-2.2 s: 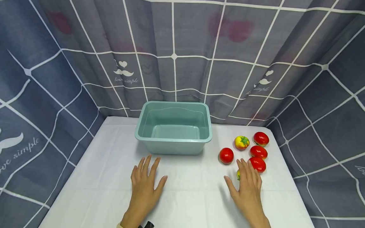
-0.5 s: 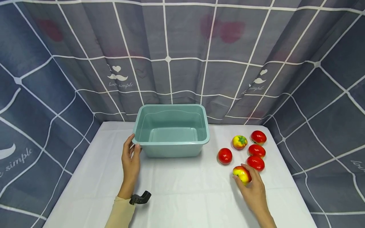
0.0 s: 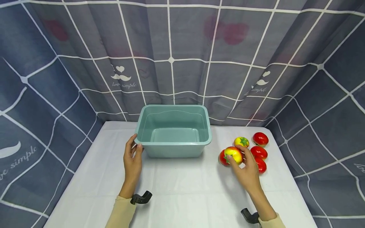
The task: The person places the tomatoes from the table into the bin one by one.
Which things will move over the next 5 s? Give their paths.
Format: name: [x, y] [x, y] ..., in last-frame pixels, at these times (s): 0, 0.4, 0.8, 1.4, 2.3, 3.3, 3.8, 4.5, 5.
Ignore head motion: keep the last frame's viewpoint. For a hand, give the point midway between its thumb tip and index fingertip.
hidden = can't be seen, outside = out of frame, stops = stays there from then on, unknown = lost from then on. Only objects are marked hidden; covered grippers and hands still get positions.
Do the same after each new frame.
red and yellow tomato: [233, 156] [220, 139] [205, 128] [183, 124] [150, 139] stops
red and yellow tomato: [224, 158] [224, 158] [224, 158] [224, 158] [224, 158] [224, 158] [226, 156] [226, 154] [225, 140]
right hand: [232, 152] [220, 135] [204, 125] [183, 123] [176, 120] [225, 141] [225, 155] [226, 153] [225, 139]

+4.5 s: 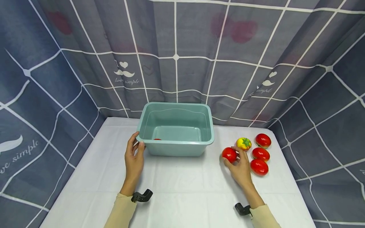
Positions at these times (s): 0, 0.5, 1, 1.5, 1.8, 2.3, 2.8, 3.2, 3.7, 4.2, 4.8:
red and yellow tomato: [229, 155] [229, 141] [217, 125] [194, 123] [188, 121] [184, 120] [167, 134] stops
right hand: [228, 154] [228, 139] [216, 124] [190, 122] [183, 121] [178, 120] [186, 120] [212, 120] [244, 137] [242, 142] [242, 142]

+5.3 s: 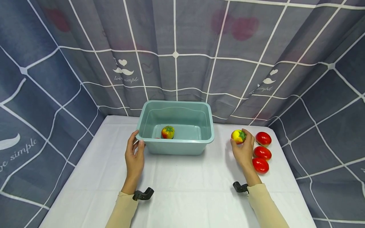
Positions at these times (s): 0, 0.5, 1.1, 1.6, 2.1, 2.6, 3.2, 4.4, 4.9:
red and yellow tomato: [238, 137] [230, 126] [209, 121] [195, 118] [184, 119] [184, 135] stops
right hand: [238, 135] [229, 125] [208, 120] [194, 118] [184, 120] [186, 118] [202, 119] [258, 163] [258, 165]

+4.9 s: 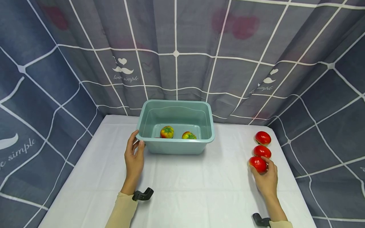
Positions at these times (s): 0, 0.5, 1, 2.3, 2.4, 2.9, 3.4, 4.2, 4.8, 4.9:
red tomato: [258, 164] [254, 160] [242, 144] [202, 113] [200, 111] [198, 110] [195, 135] stops
right hand: [258, 164] [255, 159] [243, 143] [200, 112] [198, 110] [196, 109] [198, 109] [228, 121] [264, 145] [265, 148]

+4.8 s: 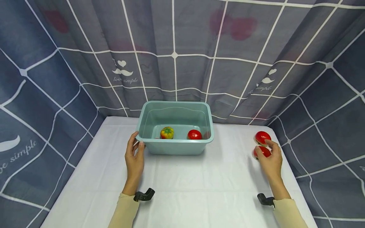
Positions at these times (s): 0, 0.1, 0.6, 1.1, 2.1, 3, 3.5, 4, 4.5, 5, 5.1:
red and yellow tomato: [262, 153] [262, 153] [261, 154] [261, 153] [235, 128] [200, 112] [184, 126] stops
right hand: [263, 145] [264, 148] [264, 153] [264, 152] [238, 127] [201, 111] [190, 112] [197, 112] [234, 120] [267, 133] [267, 134]

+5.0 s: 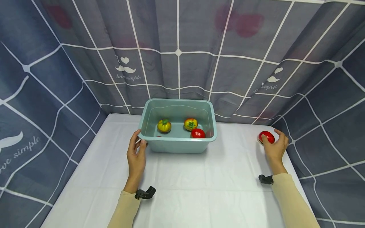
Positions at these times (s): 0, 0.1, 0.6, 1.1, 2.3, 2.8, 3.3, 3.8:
red tomato: [266, 137] [267, 137] [266, 138] [263, 137] [221, 114] [202, 110] [191, 110] [172, 137]
right hand: [271, 133] [271, 135] [268, 136] [265, 135] [221, 112] [200, 108] [187, 109] [189, 111]

